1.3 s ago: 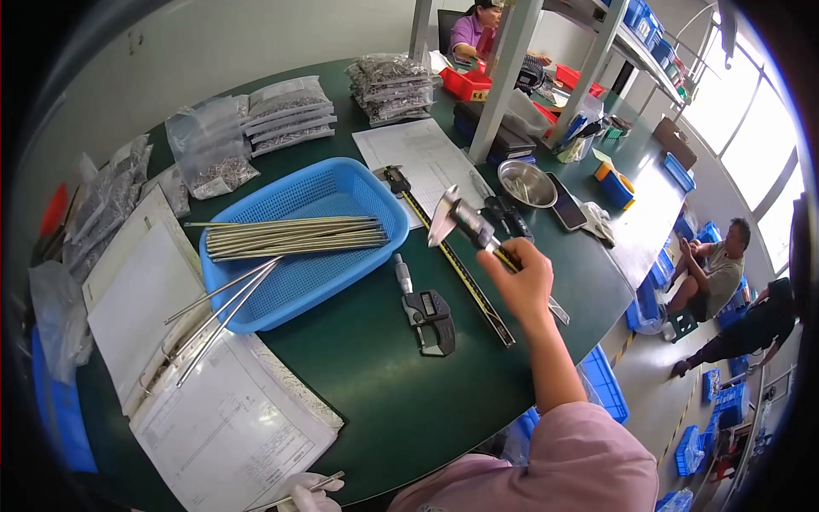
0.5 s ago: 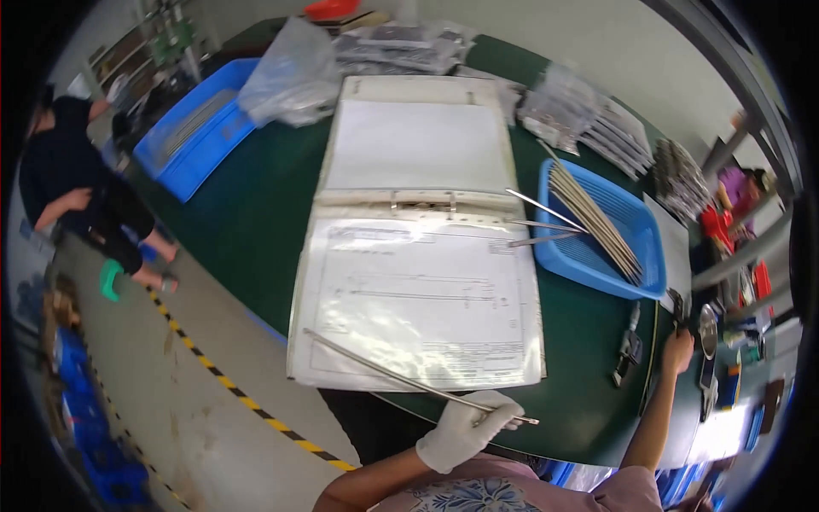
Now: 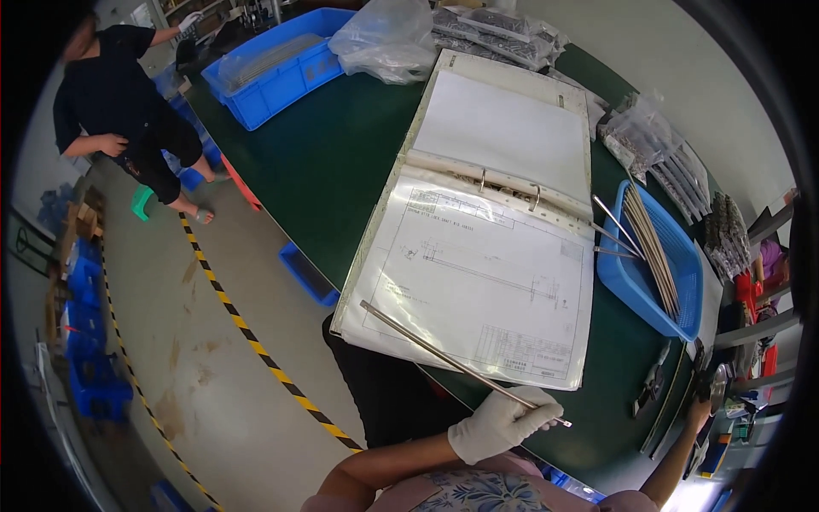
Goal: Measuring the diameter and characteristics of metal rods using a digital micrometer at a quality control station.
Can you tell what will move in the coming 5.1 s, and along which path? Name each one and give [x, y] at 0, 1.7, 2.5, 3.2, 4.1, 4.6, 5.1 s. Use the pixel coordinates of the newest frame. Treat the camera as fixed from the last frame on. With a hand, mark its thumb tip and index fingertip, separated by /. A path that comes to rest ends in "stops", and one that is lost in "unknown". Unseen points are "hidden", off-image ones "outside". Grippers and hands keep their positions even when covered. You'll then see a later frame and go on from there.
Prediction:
black and silver digital micrometer: [703, 387] hidden [749, 325] [762, 312] [771, 322] [770, 322] [751, 330]
thin metal rod: [461, 367] [480, 358] [701, 205] [710, 241] [708, 251] [707, 252] [704, 246]
left hand: [552, 412]/[557, 413] [563, 407]/[564, 413] [738, 247]/[732, 276] [718, 260]/[706, 290] [714, 275]/[702, 304] [714, 281]/[700, 310] [722, 288]/[706, 319]
right hand: [699, 394]/[701, 397] [737, 371]/[737, 354] [759, 298]/[749, 294] [758, 290]/[743, 297] [768, 310]/[753, 314] [765, 304]/[752, 311] [771, 315]/[747, 316]

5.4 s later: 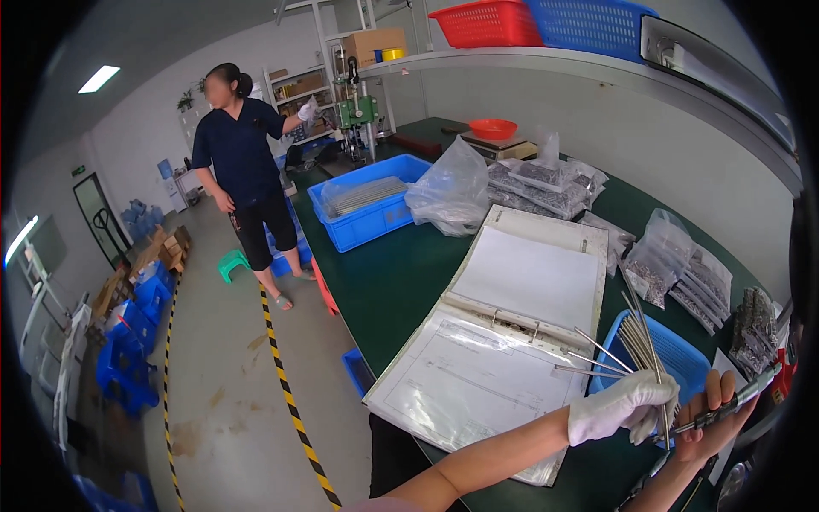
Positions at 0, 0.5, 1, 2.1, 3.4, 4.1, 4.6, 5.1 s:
black and silver digital micrometer: [717, 413] [718, 418] [718, 418] [712, 409] [711, 413] [712, 408] [710, 397] [708, 397]
thin metal rod: [651, 352] [652, 348] [652, 351] [656, 356] [656, 360] stops
left hand: [673, 384]/[662, 410] [675, 389]/[665, 411] [675, 385]/[664, 413] [666, 376]/[656, 408] [664, 389]/[654, 414] [666, 387]/[653, 413] [658, 377]/[647, 398] [656, 370]/[647, 392]
right hand: [754, 388]/[722, 400] [757, 389]/[725, 403] [754, 390]/[725, 402] [754, 389]/[720, 397] [755, 394]/[718, 403] [755, 391]/[714, 399] [749, 374]/[700, 383] [747, 374]/[700, 384]

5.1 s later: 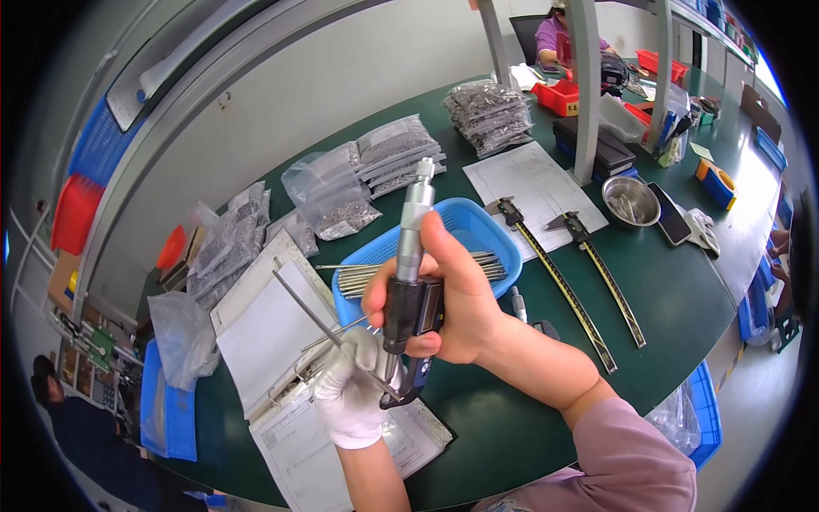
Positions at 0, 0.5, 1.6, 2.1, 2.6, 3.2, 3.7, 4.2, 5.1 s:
black and silver digital micrometer: [408, 301] [416, 294] [406, 297] [417, 292] [418, 293] [456, 266] [461, 262] [461, 265] [467, 268]
left hand: [336, 345]/[355, 364] [336, 346]/[365, 366] [338, 336]/[357, 356] [343, 338]/[368, 360] [351, 335]/[376, 357] [365, 346]/[389, 346] [379, 345]/[399, 344] [386, 350]/[402, 355] [384, 357]/[406, 351]
right hand: [442, 207]/[378, 308] [433, 217]/[388, 299] [455, 205]/[368, 299] [442, 208]/[390, 297] [460, 202]/[393, 299] [474, 191]/[431, 258] [475, 191]/[439, 255] [472, 194]/[440, 257] [473, 195]/[449, 255]

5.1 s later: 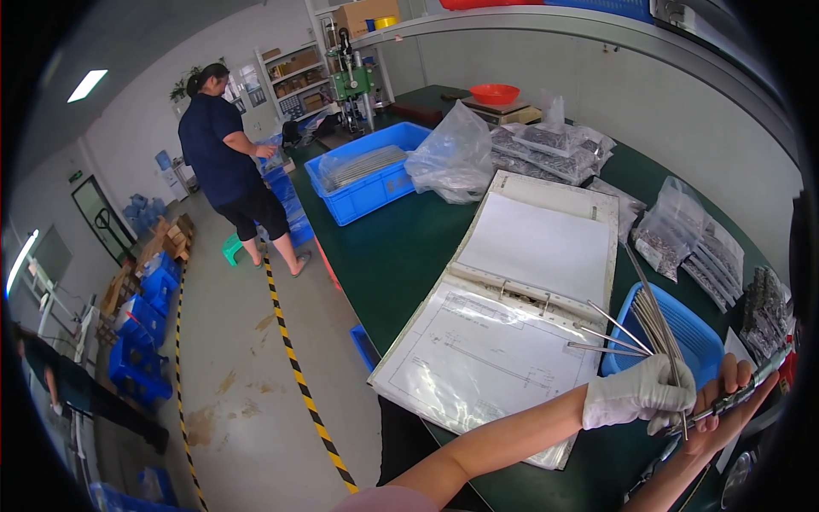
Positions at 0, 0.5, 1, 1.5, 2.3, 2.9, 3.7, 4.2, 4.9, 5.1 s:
black and silver digital micrometer: [727, 402] [728, 405] [725, 395] [724, 397] [726, 398] [725, 398] [724, 397] [723, 394] [710, 387] [716, 389]
thin metal rod: [667, 335] [663, 347] [663, 346] [665, 348] [663, 349] [664, 350] [664, 352] [670, 352] [654, 305] [688, 351]
left hand: [690, 398]/[685, 406] [682, 407]/[675, 412] [671, 406]/[665, 406] [669, 408]/[662, 409] [665, 413]/[657, 413] unknown
right hand: [765, 374]/[735, 385] [771, 380]/[737, 391] [762, 371]/[731, 384] [762, 373]/[730, 389] [766, 379]/[729, 392] [768, 381]/[727, 391] [766, 384]/[721, 387] [763, 377]/[713, 381] [729, 375]/[705, 334] [723, 389]/[719, 326]

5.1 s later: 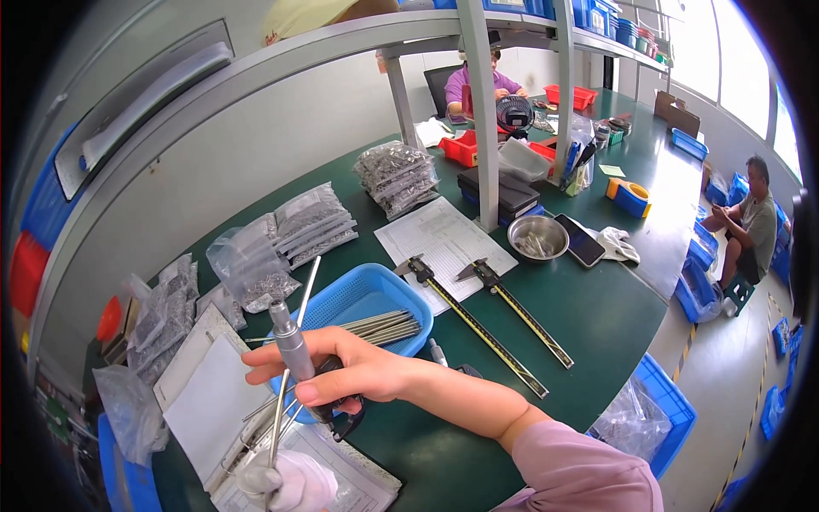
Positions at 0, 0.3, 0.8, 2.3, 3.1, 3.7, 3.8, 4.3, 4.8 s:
black and silver digital micrometer: [314, 384] [320, 363] [293, 395] [336, 368] stops
thin metal rod: [284, 381] [282, 390] [238, 417] [264, 419] [281, 419] stops
left hand: [233, 464]/[269, 502] [226, 457]/[266, 494] [206, 424]/[232, 418] [274, 409]/[308, 429] [281, 406]/[311, 427] [281, 408]/[311, 432] stops
right hand: [303, 391]/[256, 357] [309, 368]/[267, 338] [285, 410]/[249, 358] [347, 292]/[318, 365] [346, 291]/[320, 360] [373, 280]/[316, 370] [367, 276]/[315, 368] [374, 286]/[320, 375] [372, 283]/[319, 376]

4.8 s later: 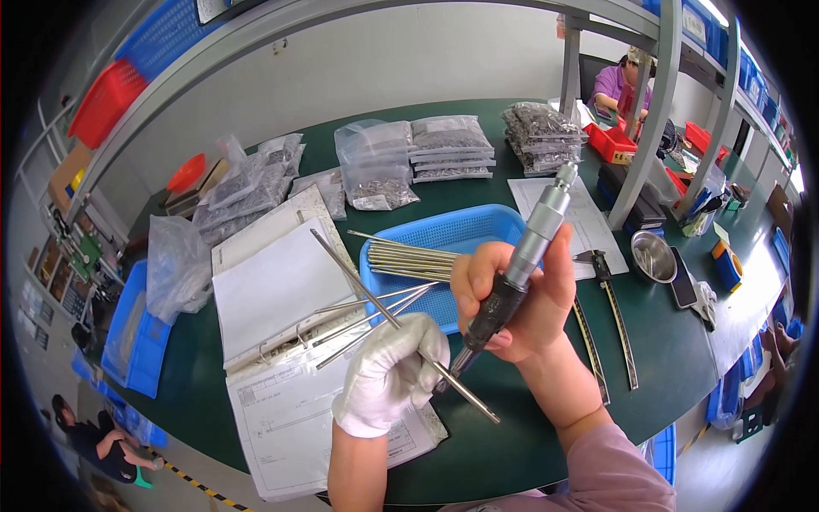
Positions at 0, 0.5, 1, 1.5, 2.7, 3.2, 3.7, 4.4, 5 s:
black and silver digital micrometer: [505, 294] [481, 288] [494, 286] [492, 282] [507, 293] [504, 295] [498, 299] [489, 297] [507, 301]
thin metal rod: [399, 329] [389, 314] [402, 336] [397, 332] [393, 334] [398, 331] [390, 329] [373, 333] [394, 327]
left hand: [406, 318]/[427, 354] [385, 304]/[402, 329] [397, 328]/[423, 352] [397, 324]/[420, 345] [399, 331]/[428, 351] [407, 323]/[430, 350] [406, 332]/[423, 360] [362, 316]/[384, 352] [406, 316]/[436, 354]
right hand: [574, 220]/[487, 292] [550, 217]/[440, 278] [543, 214]/[464, 285] [544, 211]/[472, 275] [557, 216]/[483, 285] [555, 219]/[480, 291] [541, 226]/[473, 301] [532, 224]/[452, 299] [557, 227]/[482, 305]

